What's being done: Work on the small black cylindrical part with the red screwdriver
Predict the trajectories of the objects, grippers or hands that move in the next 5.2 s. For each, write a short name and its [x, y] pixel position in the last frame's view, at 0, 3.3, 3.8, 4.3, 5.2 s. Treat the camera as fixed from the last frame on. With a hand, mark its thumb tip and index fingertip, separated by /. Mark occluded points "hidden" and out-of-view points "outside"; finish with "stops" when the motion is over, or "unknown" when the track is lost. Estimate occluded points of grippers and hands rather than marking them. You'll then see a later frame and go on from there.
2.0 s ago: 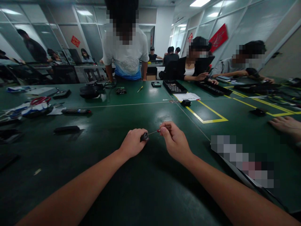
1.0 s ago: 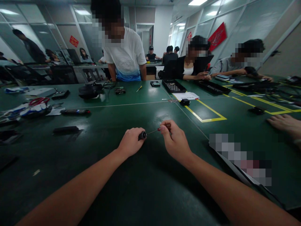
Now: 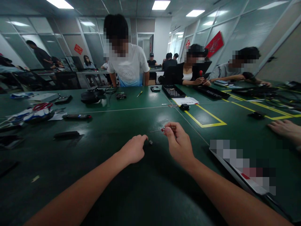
small red screwdriver: [163, 129] [161, 131] [161, 131] [162, 136] [166, 135]
black cylindrical connector: hidden hidden hidden [66, 143] [141, 142]
right hand: [167, 127]/[164, 128] [164, 129]/[161, 129] [164, 130]/[160, 129] [160, 131]/[158, 132] [168, 128]/[167, 129]

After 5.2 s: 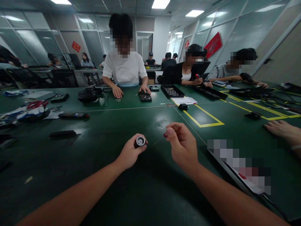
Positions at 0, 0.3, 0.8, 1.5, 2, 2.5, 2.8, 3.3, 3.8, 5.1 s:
small red screwdriver: [165, 135] [158, 136] [155, 141] [156, 142] [156, 141] [160, 132] [160, 132] [158, 133] [158, 134] [154, 139]
right hand: [167, 129]/[165, 130] [161, 133]/[160, 130] [155, 143]/[153, 142] [160, 135]/[155, 138] [158, 136]/[155, 136] [165, 125]/[162, 130] [164, 125]/[162, 129] [161, 129]/[158, 131] [162, 128]/[160, 130] [157, 134]/[153, 136]

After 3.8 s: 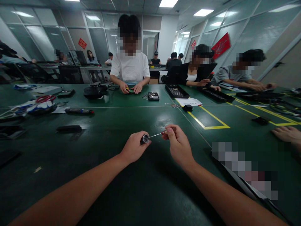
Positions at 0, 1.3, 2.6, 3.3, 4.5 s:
small red screwdriver: [163, 132] [159, 138] [164, 131] [163, 131] [168, 128]
left hand: [150, 141]/[149, 140] [147, 140]/[149, 136] [148, 137]/[149, 135] [147, 140]/[148, 138] [143, 143]/[147, 138]
right hand: [168, 127]/[165, 129] [162, 133]/[158, 134] [169, 126]/[166, 129] [167, 127]/[164, 129] [173, 124]/[170, 124]

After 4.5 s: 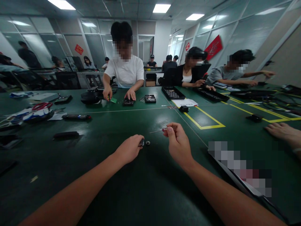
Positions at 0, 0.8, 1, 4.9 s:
left hand: [141, 146]/[145, 140] [149, 145]/[146, 143] [146, 143]/[145, 144] unknown

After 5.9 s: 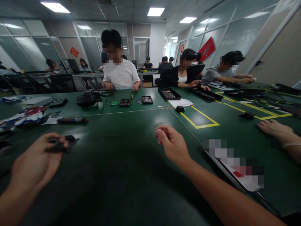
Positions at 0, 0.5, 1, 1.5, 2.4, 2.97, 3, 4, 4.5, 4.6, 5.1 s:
small red screwdriver: [157, 136] [157, 135] [158, 136] [154, 136] [154, 138] [153, 140] [153, 140] [157, 135] [155, 135] stops
black cylindrical connector: hidden [133, 140] [137, 143] stops
right hand: [157, 131]/[154, 131] [157, 131]/[157, 130] [162, 132]/[160, 131] [156, 135]/[155, 132] [159, 134]/[154, 136] [157, 134]/[152, 139] [157, 134]/[153, 137] [161, 128]/[159, 132] [159, 130]/[157, 133] stops

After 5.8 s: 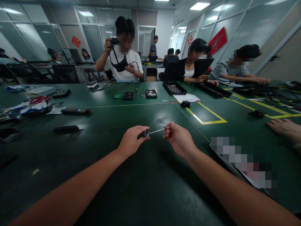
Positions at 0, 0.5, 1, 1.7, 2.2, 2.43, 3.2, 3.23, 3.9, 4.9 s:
left hand: [148, 139]/[150, 130] [149, 139]/[149, 130] [148, 139]/[149, 130] [146, 138]/[148, 129] [148, 140]/[149, 131] [147, 140]/[148, 131] [148, 140]/[148, 131] [148, 140]/[148, 131] [147, 141]/[149, 133] [145, 139]/[146, 135]
right hand: [169, 121]/[167, 127] [167, 122]/[164, 125] [164, 126]/[160, 127] [168, 121]/[166, 125] [166, 124]/[162, 127] [167, 125]/[164, 127] [165, 126]/[163, 128] [165, 126]/[163, 128] [163, 127]/[161, 130] [168, 123]/[165, 125]

